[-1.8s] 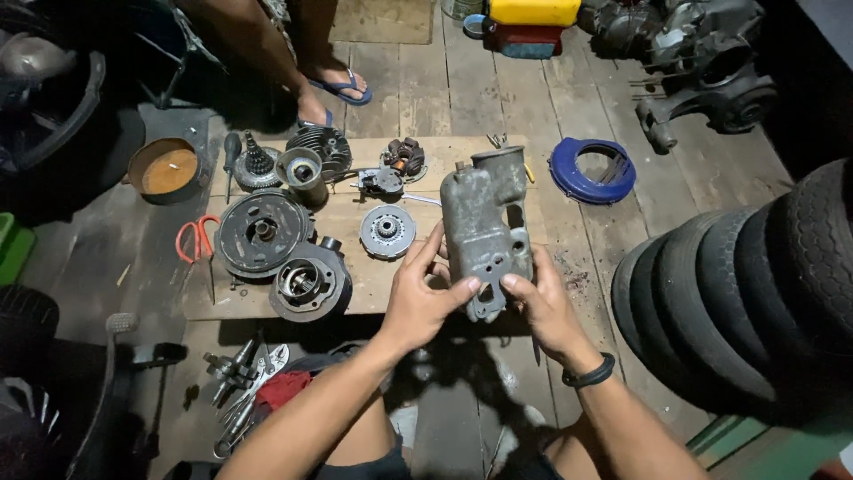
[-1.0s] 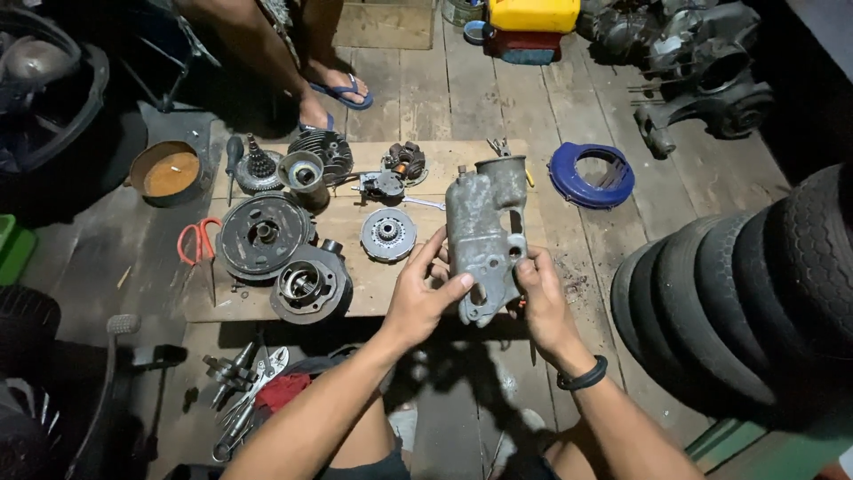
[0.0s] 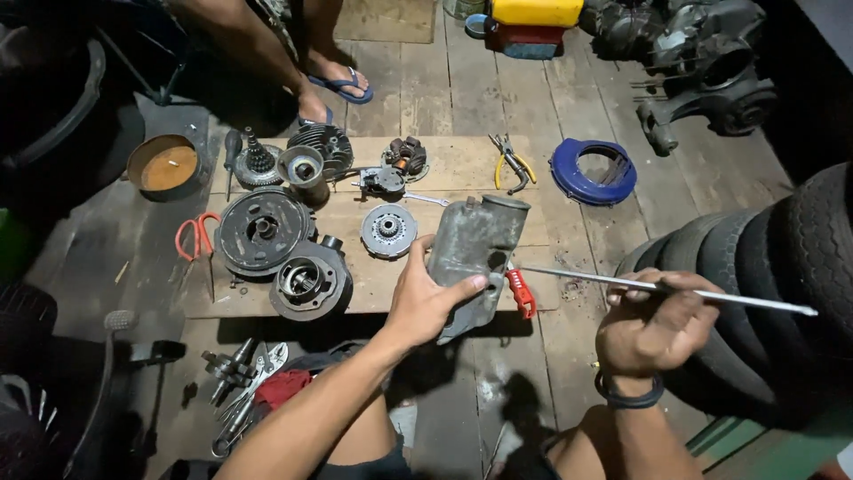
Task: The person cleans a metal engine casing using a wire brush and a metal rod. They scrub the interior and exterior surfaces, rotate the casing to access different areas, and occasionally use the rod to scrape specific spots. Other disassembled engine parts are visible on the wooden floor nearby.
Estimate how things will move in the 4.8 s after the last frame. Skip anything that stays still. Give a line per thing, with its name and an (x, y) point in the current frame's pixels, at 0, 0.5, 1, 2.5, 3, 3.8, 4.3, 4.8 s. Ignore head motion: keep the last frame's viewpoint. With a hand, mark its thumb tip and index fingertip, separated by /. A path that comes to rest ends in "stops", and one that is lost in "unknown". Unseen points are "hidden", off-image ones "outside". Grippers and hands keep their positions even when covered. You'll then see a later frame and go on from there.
long thin metal rod: (664, 288) (583, 286) (605, 280) (602, 264) (608, 261) (585, 273) (642, 244) (635, 244)
left hand: (479, 286)/(443, 239) (495, 285)/(452, 239) (494, 286)/(452, 241) (494, 276)/(453, 243) (501, 276)/(457, 242) (499, 278)/(453, 239) (506, 286)/(458, 243) (502, 285)/(454, 242)
right hand: (695, 296)/(675, 280) (570, 271)/(565, 276) (604, 268)/(589, 275) (605, 247)/(590, 261) (614, 246)/(593, 260) (579, 258)/(562, 272) (672, 233)/(658, 241) (659, 231)/(649, 239)

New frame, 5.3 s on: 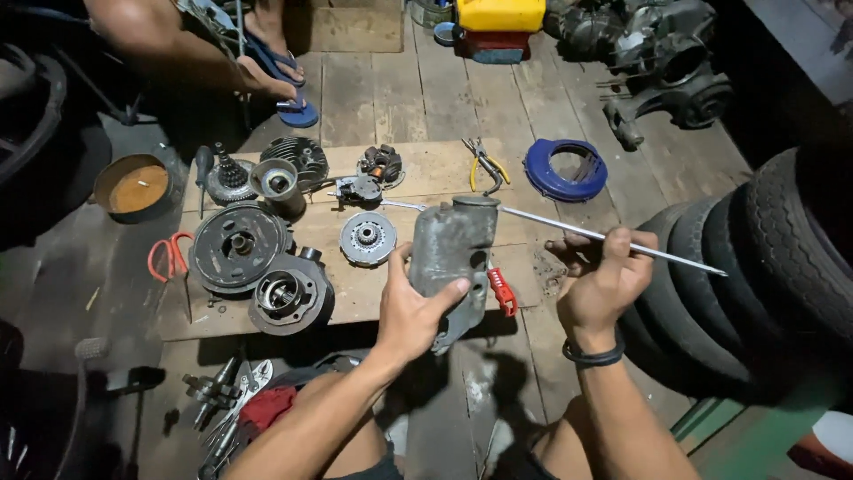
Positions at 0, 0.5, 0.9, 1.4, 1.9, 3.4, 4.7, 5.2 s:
grey metal engine casing: (450, 264) (457, 267) (416, 245) (414, 246) (456, 280) (458, 272) (419, 286) (411, 289)
long thin metal rod: (610, 240) (590, 241) (518, 256) (518, 261) (506, 246) (493, 231) (507, 262) (479, 289)
left hand: (475, 286)/(425, 247) (480, 287)/(434, 247) (403, 241)/(396, 238) (419, 263)/(386, 225) (435, 287)/(439, 305) (413, 274)/(423, 226) (417, 268)/(398, 257) (409, 257)/(401, 252)
right hand: (632, 228)/(619, 236) (594, 224)/(582, 231) (538, 267)/(513, 252) (522, 277)/(516, 266) (520, 274)/(514, 258) (492, 258)/(476, 247) (512, 280)/(525, 277) (519, 263)/(518, 259)

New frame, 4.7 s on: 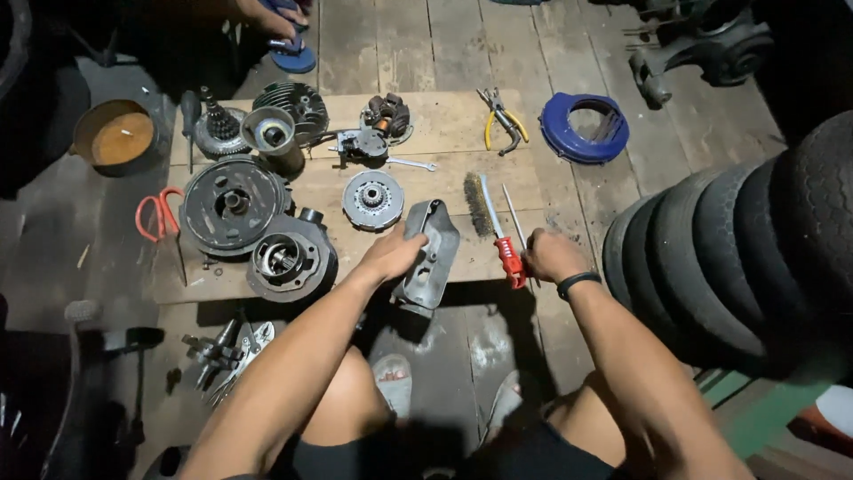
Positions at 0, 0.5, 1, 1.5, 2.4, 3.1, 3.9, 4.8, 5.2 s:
grey metal engine casing: (428, 256) (421, 259) (417, 258) (421, 255) (419, 255) (421, 257) (437, 248) (432, 233) (442, 243)
long thin metal rod: (521, 233) (492, 262) (454, 255) (446, 259) (447, 259) (451, 255) (453, 251) (533, 244) (526, 254)
left hand: (427, 237)/(406, 225) (420, 226)/(410, 220) (423, 222)/(412, 218) (427, 220)/(416, 214) (425, 223)/(415, 216) (426, 226)/(415, 217) (439, 225)/(424, 213) (432, 216)/(403, 209) (439, 223)/(415, 217)
right hand: (526, 252)/(539, 249) (539, 237)/(538, 231) (475, 256)/(474, 260) (469, 260)/(465, 260) (473, 261)/(470, 261) (479, 251)/(474, 258) (481, 257)/(480, 257) (539, 242)/(546, 240) (524, 255)/(534, 242)

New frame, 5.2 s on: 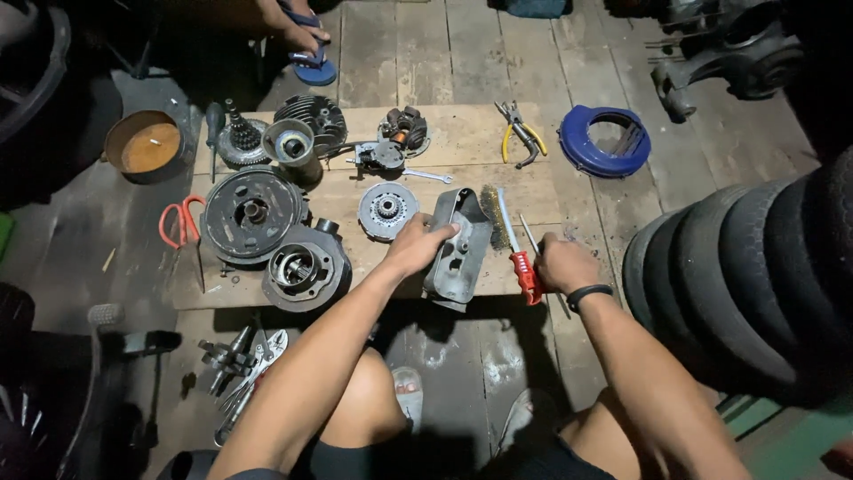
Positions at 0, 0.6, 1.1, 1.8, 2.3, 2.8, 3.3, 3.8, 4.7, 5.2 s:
grey metal engine casing: (457, 248) (609, 206) (651, 205) (661, 236) (613, 223) (618, 230) (621, 231) (623, 231) (623, 214) (621, 210)
long thin metal rod: (542, 263) (571, 221) stops
left hand: (455, 228)/(430, 221) (605, 247)/(589, 185) (650, 234)/(674, 229) (649, 263)/(675, 267) (612, 257)/(644, 271) (622, 275)/(641, 281) (622, 282)/(641, 289) (622, 285)/(645, 290) (645, 313)/(656, 232) (639, 302)/(651, 245)
right hand: (539, 263)/(551, 250) (657, 245)/(664, 234) outside (748, 220)/(715, 189) (648, 250)/(641, 229) (686, 219)/(659, 222) (656, 250)/(644, 233) (668, 239)/(650, 241) (644, 260)/(664, 221) (648, 266)/(665, 224)

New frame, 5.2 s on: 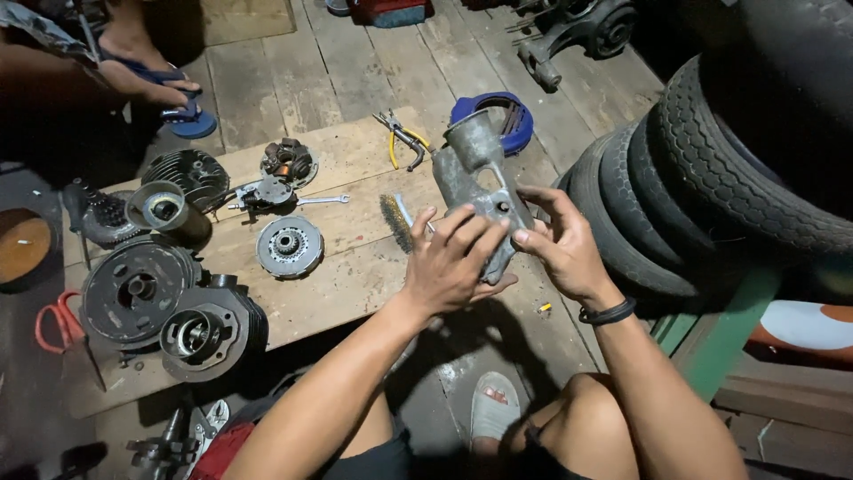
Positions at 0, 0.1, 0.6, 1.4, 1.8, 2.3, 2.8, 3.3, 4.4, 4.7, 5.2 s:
grey metal engine casing: (480, 193) (480, 194) (491, 196) (501, 189) (503, 188) (494, 194) (500, 184) (498, 183) (485, 182) (468, 186) (404, 235)
left hand: (514, 275)/(506, 220) (517, 274)/(509, 218) (478, 256)/(454, 183) (501, 283)/(504, 230) (498, 274)/(509, 237) (495, 273)/(505, 233) (500, 267)/(494, 222) (492, 264)/(486, 224) (452, 237)/(439, 224) (386, 236)/(375, 241) (368, 289)/(352, 214)
right hand: (521, 238)/(528, 195) (521, 239)/(529, 196) (538, 227)/(536, 187) (541, 220)/(542, 182) (541, 218)/(544, 182) (528, 224)/(537, 184) (516, 224)/(540, 181) (512, 226)/(540, 179) (504, 215)/(531, 171) (489, 207)/(512, 172) (435, 232)/(436, 192)

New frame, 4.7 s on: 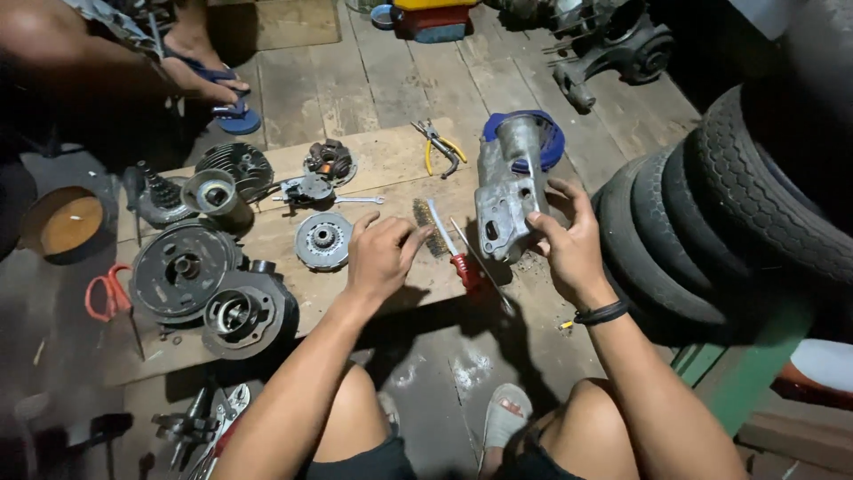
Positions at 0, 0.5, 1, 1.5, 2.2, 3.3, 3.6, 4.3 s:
grey metal engine casing: (510, 189) (446, 232) (378, 240) (233, 231) (213, 254) (202, 250) (215, 248) (232, 244)
long thin metal rod: (480, 264) (480, 264) (480, 264) (470, 263) (308, 304) (317, 309) hidden hidden
red-handled wire brush: (449, 248) (449, 248) (449, 248) (449, 248) (449, 248) (449, 248) (450, 248) (368, 305)
left hand: (429, 231)/(418, 236) (408, 280)/(403, 207) (391, 281)/(350, 218) (249, 220)/(244, 230) (169, 244)/(221, 236) (164, 240)/(211, 236) (178, 236)/(223, 233) (195, 235)/(241, 230)
right hand: (530, 210)/(553, 179) (478, 229)/(479, 194) (489, 256)/(497, 247) (498, 292)/(503, 289) (331, 316)/(336, 311) (330, 271)/(334, 256) (444, 270)/(463, 248) (372, 325)/(374, 308)

